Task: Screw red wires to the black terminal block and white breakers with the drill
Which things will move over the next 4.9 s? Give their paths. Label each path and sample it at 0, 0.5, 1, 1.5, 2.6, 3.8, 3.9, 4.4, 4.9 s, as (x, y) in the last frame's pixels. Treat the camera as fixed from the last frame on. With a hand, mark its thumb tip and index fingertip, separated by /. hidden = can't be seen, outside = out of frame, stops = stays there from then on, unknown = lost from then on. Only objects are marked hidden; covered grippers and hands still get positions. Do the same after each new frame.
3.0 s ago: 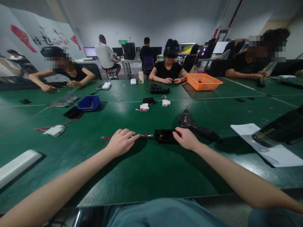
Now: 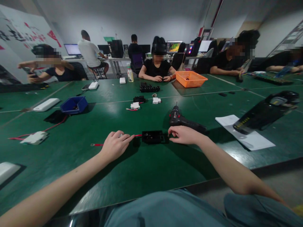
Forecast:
right hand: (171, 139)/(171, 136) (169, 134)/(166, 133) (168, 133)/(167, 131) (166, 129)/(164, 129) (167, 127)/(163, 126) (166, 128)/(163, 128) (167, 128)/(164, 127) (167, 127)/(164, 125) (154, 132)/(150, 129)

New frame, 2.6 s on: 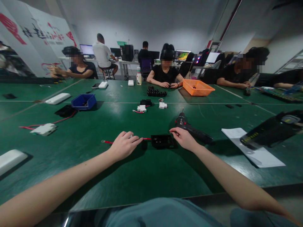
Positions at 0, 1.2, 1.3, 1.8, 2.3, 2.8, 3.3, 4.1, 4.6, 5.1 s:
black terminal block: (163, 141) (163, 142) (163, 142) (163, 141) (160, 142) (157, 143) (156, 143) (156, 144) (156, 144) (160, 142)
right hand: (173, 133)/(169, 132) (172, 134)/(169, 134) (173, 134)/(170, 133) (173, 133)/(170, 131) (161, 137)/(157, 134) (155, 139)/(151, 136) (155, 139)/(151, 137) (154, 140)/(150, 139) (154, 140)/(151, 138) (156, 147)/(155, 136)

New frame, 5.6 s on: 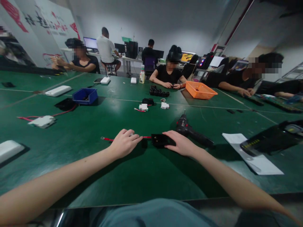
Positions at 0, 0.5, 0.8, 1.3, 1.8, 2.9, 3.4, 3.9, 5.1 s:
right hand: (166, 146)/(162, 135) (186, 132)/(188, 120) (187, 134)/(189, 130) (186, 136)/(191, 132) (186, 136)/(190, 132) (186, 136)/(190, 132) (186, 136)/(190, 131) (186, 136)/(190, 132) (186, 135)/(187, 132)

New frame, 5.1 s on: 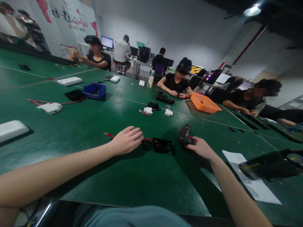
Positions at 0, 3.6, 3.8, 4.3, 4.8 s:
black and red cordless drill: (190, 140) (200, 148) (200, 148) (201, 152) (203, 154)
right hand: (186, 145)/(188, 142) (199, 146)/(188, 156) (200, 146)/(188, 156) (200, 148)/(188, 158) (203, 151)/(190, 161)

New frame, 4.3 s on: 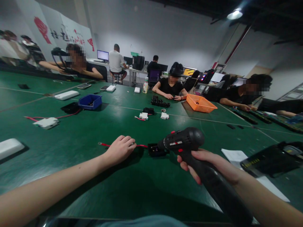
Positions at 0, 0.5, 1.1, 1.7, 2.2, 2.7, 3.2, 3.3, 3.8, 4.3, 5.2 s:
black terminal block: (158, 150) (158, 150) (158, 150) (158, 150) (160, 149) (160, 148) (160, 147) (160, 147) (159, 148) (158, 147) (153, 137)
black and red cordless drill: (190, 153) (192, 155) (186, 140) (191, 146) (193, 148) stops
white breaker with red wires: (124, 145) (124, 145) (123, 145) (124, 145) (124, 145) (125, 145) (122, 142) (122, 142) (122, 142) (122, 142) (120, 140)
left hand: (133, 147)/(135, 146) (133, 148)/(135, 146) (134, 147)/(136, 146) (135, 147)/(137, 145) (135, 147)/(136, 146) (138, 152)/(143, 146) (149, 156)/(154, 145) (148, 156)/(153, 146) (146, 151)/(151, 144) (143, 147)/(151, 144) (144, 141)/(146, 137)
right hand: (188, 150)/(178, 161) (190, 153)/(181, 163) (189, 152)/(186, 143) (193, 150)/(189, 138) (166, 154)/(163, 144) (161, 169)/(157, 158) (148, 185)/(144, 183) (148, 185)/(144, 182) (148, 182)/(144, 181) stops

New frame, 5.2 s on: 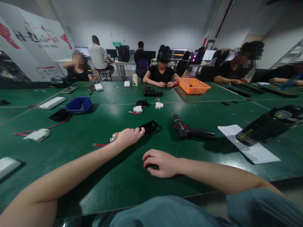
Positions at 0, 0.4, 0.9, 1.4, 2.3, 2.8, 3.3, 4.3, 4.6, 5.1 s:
black terminal block: (149, 128) (124, 119) (104, 115) (103, 117) (104, 115) (105, 115) (106, 115) (105, 117) stops
white breaker with red wires: (116, 137) (94, 135) (92, 141) stops
short red wire: (134, 113) (134, 113) (134, 113) (134, 113) (132, 113) (135, 118) (148, 143) stops
white breaker: (138, 109) (138, 109) (138, 109) (138, 109) (138, 109) (138, 109) (138, 109) (136, 110) (136, 110) (140, 118)
left hand: (141, 134)/(142, 129) (122, 126)/(117, 125) (105, 120)/(100, 123) (105, 121)/(98, 117) (105, 122)/(104, 113) (104, 122)/(105, 112) (106, 121)/(105, 112) (104, 120)/(100, 113) (104, 121)/(102, 113) (103, 123)/(103, 112)
right hand: (149, 170)/(145, 169) (149, 170)/(145, 169) (149, 170)/(145, 170) (148, 170)/(145, 170) (133, 117)/(133, 115) (136, 119)/(134, 118) (151, 146)/(147, 143) (135, 114)/(136, 109) (136, 112)/(137, 108) (141, 121)/(140, 114)

